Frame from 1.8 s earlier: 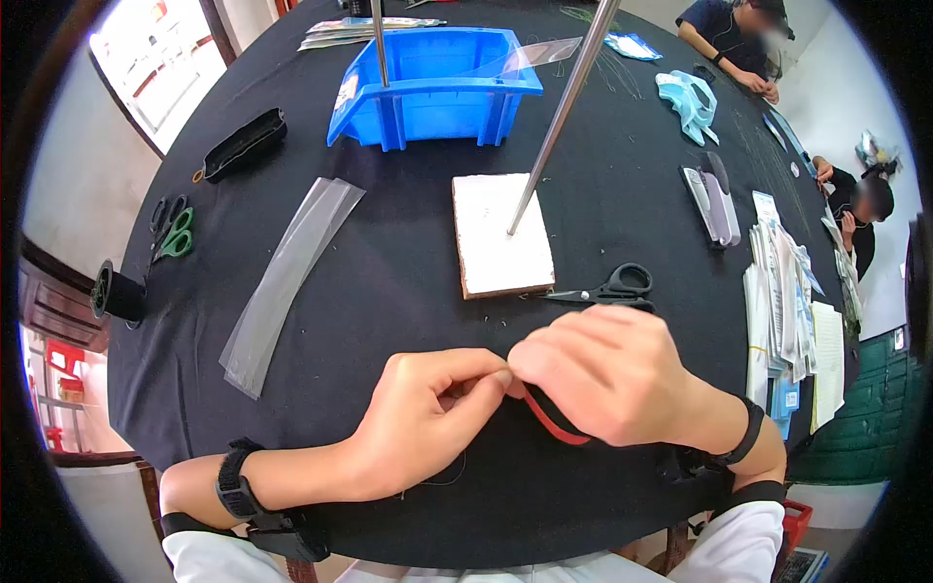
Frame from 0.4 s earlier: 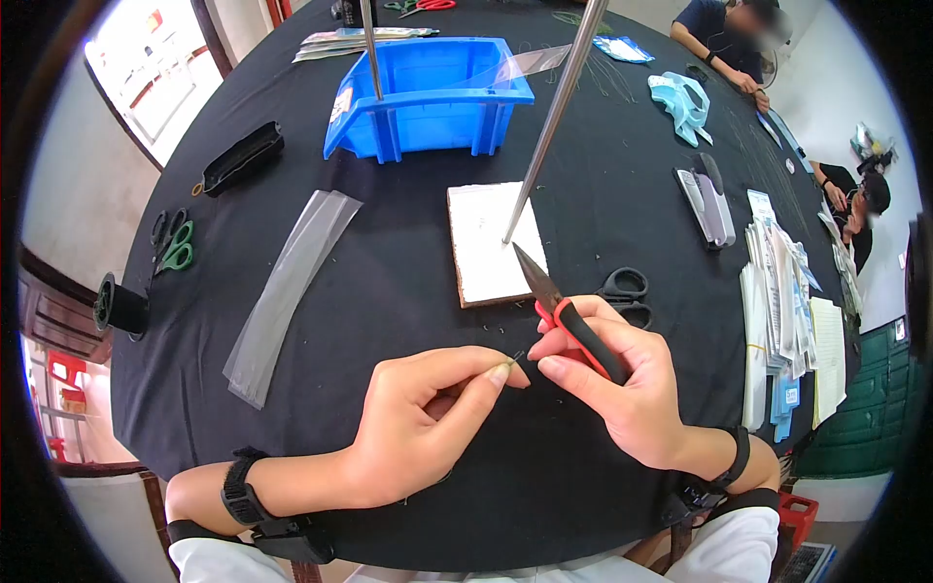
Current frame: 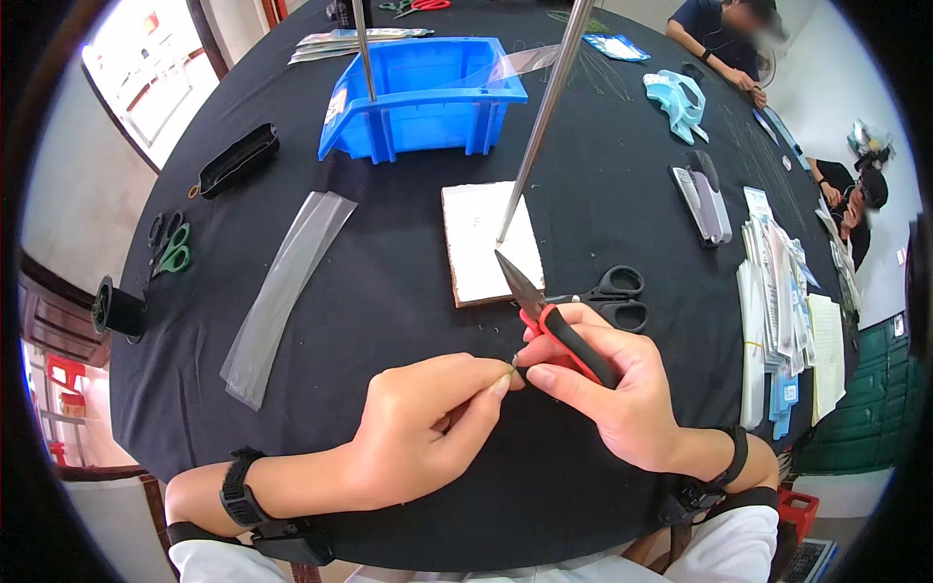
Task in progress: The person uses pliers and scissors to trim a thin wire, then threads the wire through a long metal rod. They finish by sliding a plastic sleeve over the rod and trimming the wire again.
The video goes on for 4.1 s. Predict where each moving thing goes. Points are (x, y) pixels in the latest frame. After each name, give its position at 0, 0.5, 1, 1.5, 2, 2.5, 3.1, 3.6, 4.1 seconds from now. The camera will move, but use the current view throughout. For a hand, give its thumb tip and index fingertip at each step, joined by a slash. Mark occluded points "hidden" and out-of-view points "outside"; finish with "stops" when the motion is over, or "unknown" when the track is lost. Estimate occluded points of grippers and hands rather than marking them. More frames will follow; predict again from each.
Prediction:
red and black needle-nose pliers: (551, 322) (546, 322) (557, 330) (549, 341) (555, 331) (539, 340) (532, 349) (537, 337) (547, 325)
left hand: (495, 387)/(505, 380) (499, 399)/(505, 387) (492, 395)/(504, 381) (493, 402)/(499, 384) (493, 397)/(502, 383) (504, 379)/(517, 402) (500, 386)/(500, 387) (504, 381)/(506, 380) (505, 375)/(505, 370)
right hand: (533, 380)/(524, 363) (530, 384)/(527, 370) (545, 375)/(532, 350) (537, 378)/(540, 354) (544, 369)/(542, 347) (537, 381)/(536, 362) (531, 387)/(540, 373) (540, 372)/(543, 363) (540, 375)/(531, 368)

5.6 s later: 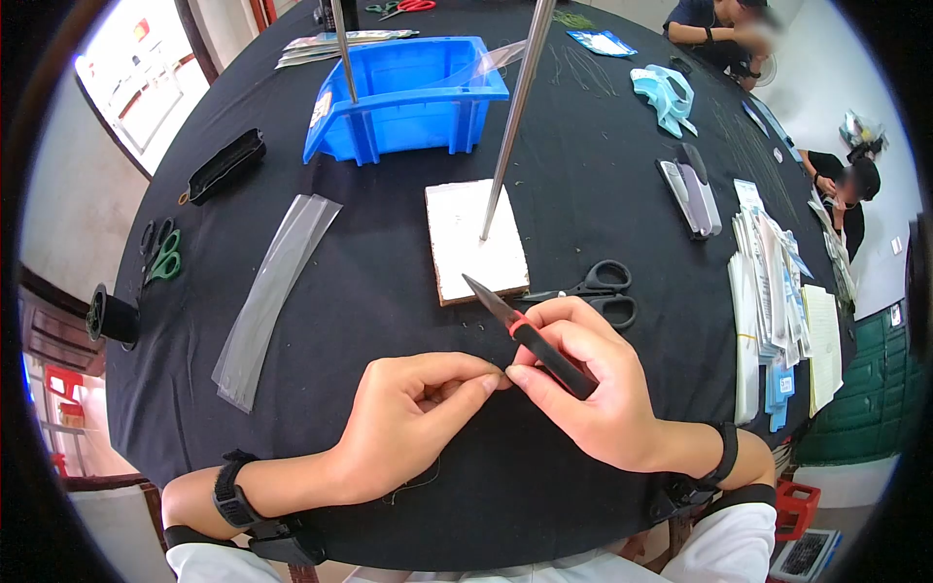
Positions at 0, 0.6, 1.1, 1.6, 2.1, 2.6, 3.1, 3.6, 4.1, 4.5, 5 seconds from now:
red and black needle-nose pliers: (525, 332) (543, 320) (533, 340) (546, 347) (545, 345) (559, 303) (541, 364) (535, 374) (537, 369) (533, 376) (544, 378)
thin wire with small metal clasp: (504, 376) (456, 314) (460, 321) (473, 330) (471, 330) (499, 370) (515, 394) (514, 398) (464, 325) (473, 347) (482, 339)
left hand: (486, 385)/(494, 379) (435, 324)/(462, 334) (441, 330)/(465, 335) (452, 338)/(472, 341) (451, 339)/(469, 349) (479, 380)/(489, 381) (494, 404)/(504, 400) (496, 405)/(499, 402) (443, 341)/(451, 338) (457, 359)/(458, 356) (468, 357)/(478, 327)
right hand: (518, 377)/(527, 364) (548, 364)/(532, 328) (546, 369)/(542, 352) (533, 376)/(557, 365) (536, 373)/(555, 367) (547, 364)/(546, 326) (534, 395)/(537, 374) (543, 396)/(547, 375) (546, 398)/(520, 381) (534, 409)/(532, 389) (537, 414)/(541, 411)

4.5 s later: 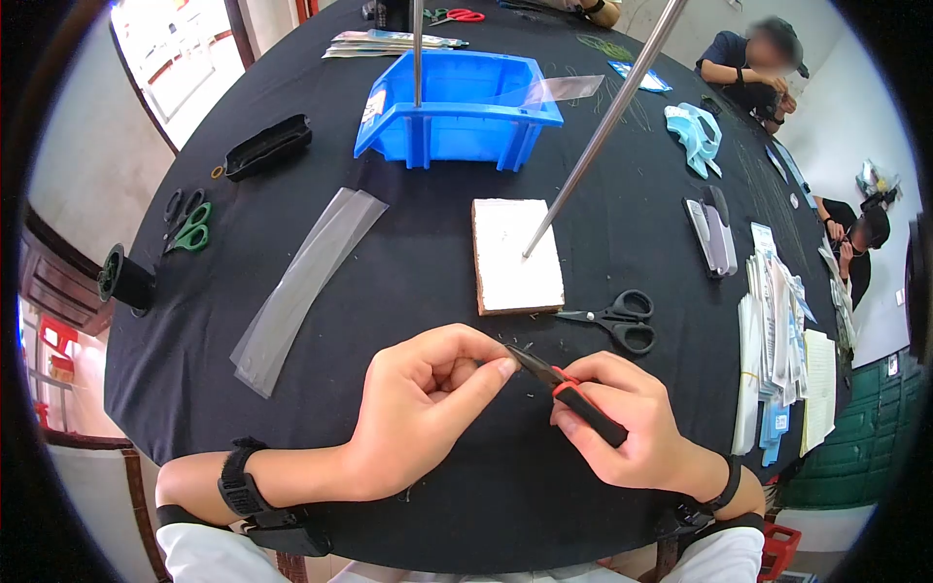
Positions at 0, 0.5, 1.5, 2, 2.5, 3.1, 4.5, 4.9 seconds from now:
red and black needle-nose pliers: (566, 389) (577, 391) (584, 408) (589, 405) (582, 411) (574, 392) (576, 369) (576, 372)
thin wire with small metal clasp: (515, 357) (526, 350) (532, 367) (535, 394) (535, 399) (527, 370) (509, 340) (515, 351)
left hand: (501, 366)/(501, 364) (515, 365)/(522, 338) (521, 398)/(535, 367) (525, 407)/(541, 371) (529, 411)/(544, 377) (518, 380)/(520, 373) (497, 351)/(503, 355) (505, 364)/(512, 366)
right hand: (564, 420)/(563, 401) (568, 423)/(569, 422) (589, 440)/(588, 427) (596, 438)/(586, 442) (583, 446)/(577, 431) (568, 419)/(571, 416) (565, 411)/(572, 373) (564, 410)/(575, 381)

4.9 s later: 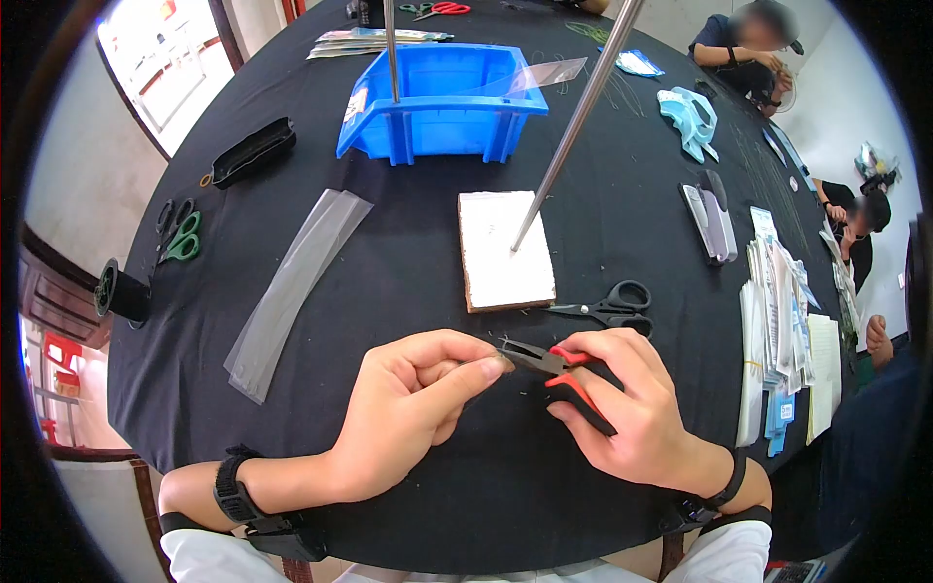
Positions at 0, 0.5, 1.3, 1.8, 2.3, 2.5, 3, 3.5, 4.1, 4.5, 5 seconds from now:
red and black needle-nose pliers: (569, 369) (578, 382) (574, 381) (578, 380) (622, 319) (610, 335) (565, 407) (554, 417) (582, 375) (574, 386) (595, 392)
thin wire with small metal clasp: (501, 350) (508, 360) (505, 365) (509, 363) (550, 457) (532, 406) (540, 428) (537, 438) (513, 361) (505, 373) (541, 416)
left hand: (492, 363)/(500, 365) (498, 365)/(513, 371) (494, 372)/(501, 385) (495, 370)/(505, 384) (515, 449)/(522, 453) (504, 404)/(510, 411) (520, 431)/(527, 424) (520, 442)/(529, 441) (492, 373)/(510, 395) (495, 379)/(512, 400) (523, 417)/(536, 432)
right hand: (558, 409)/(568, 379) (563, 414)/(587, 400) (558, 412)/(585, 395) (565, 408)/(588, 397) (615, 340)/(622, 331) (585, 379)/(593, 355) (552, 442)/(554, 423) (553, 434)/(557, 413) (561, 415)/(565, 381) (558, 416)/(573, 390) (559, 430)/(564, 396)

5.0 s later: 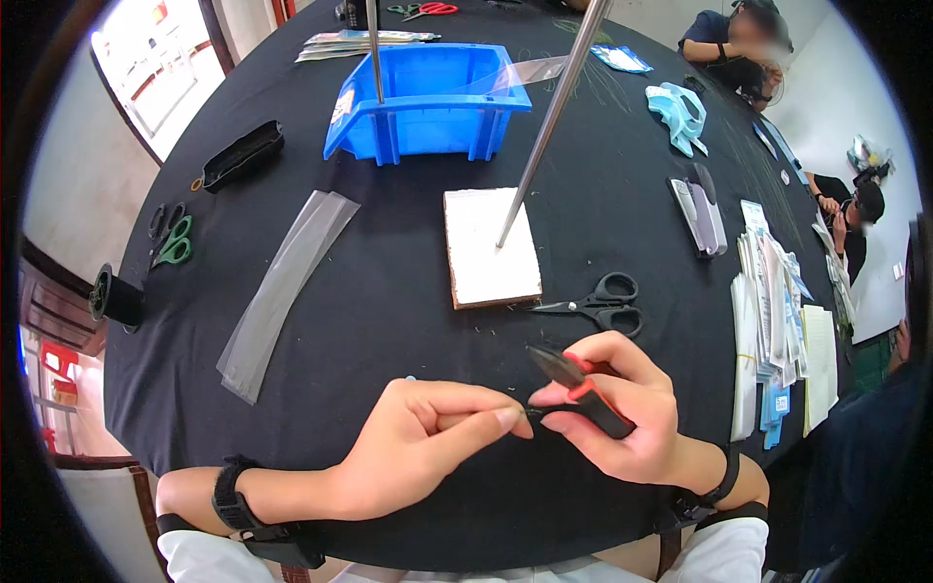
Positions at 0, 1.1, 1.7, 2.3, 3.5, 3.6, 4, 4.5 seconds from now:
red and black needle-nose pliers: (582, 386) (563, 381) (562, 390) (562, 381) (560, 371) (564, 370) (558, 389) (554, 392)
thin wire with small metal clasp: (528, 411) hidden (491, 375) (493, 369) (498, 367) (499, 365) (492, 354) (496, 361)
right hand: (547, 426)/(550, 391) (550, 417)/(549, 383) (543, 428)/(570, 377) (549, 405)/(565, 367) (557, 390)/(565, 361) (556, 392)/(564, 364) (549, 414)/(555, 392) (536, 422)/(559, 390)

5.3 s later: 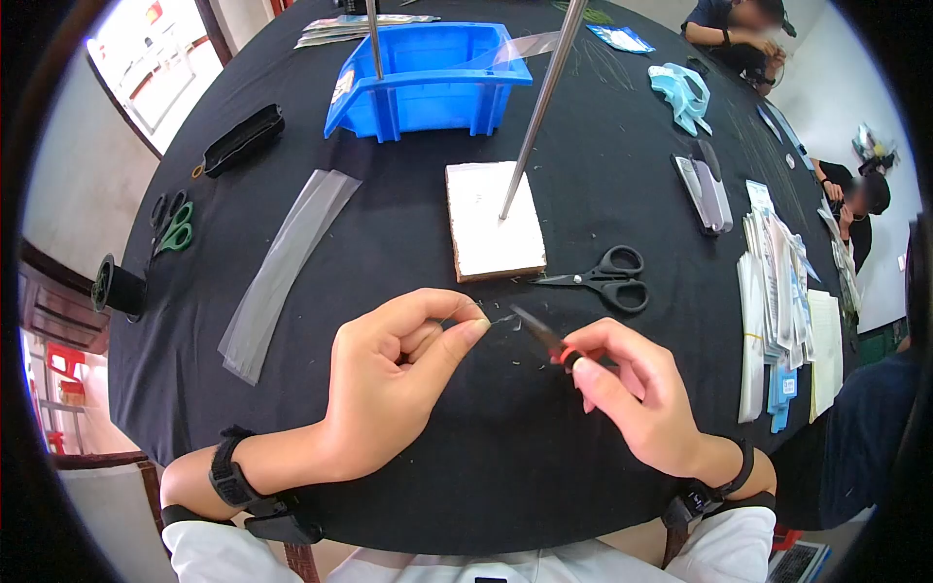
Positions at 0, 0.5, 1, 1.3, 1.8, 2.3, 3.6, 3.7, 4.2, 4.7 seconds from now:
red and black needle-nose pliers: (567, 357) (539, 379) stops
black scissors: (596, 278) (596, 278) (596, 278) (596, 278) (596, 278) (596, 278) (626, 306) (603, 330) (571, 373) (563, 386)
thin wire with small metal clasp: (497, 321) (530, 375) (541, 400) (545, 391) (538, 398) (539, 402) (506, 331) (506, 326) (503, 325) (499, 311)
left hand: (467, 327)/(467, 322) (507, 376)/(507, 366) (516, 401)/(522, 387) (518, 405)/(521, 383) (515, 403)/(518, 387) (524, 412)/(524, 391) (482, 330)/(481, 331) (481, 325)/(482, 327) (475, 323)/(474, 324) (470, 315)/(469, 316)
right hand: (579, 364)/(564, 364) (549, 392)/(549, 358) (562, 393)/(543, 426) (566, 393)/(543, 402) (559, 407)/(541, 402) (560, 416)/(545, 411) (646, 345)/(637, 320) (629, 369)/(610, 341) (581, 435)/(566, 408) (566, 430)/(551, 400)

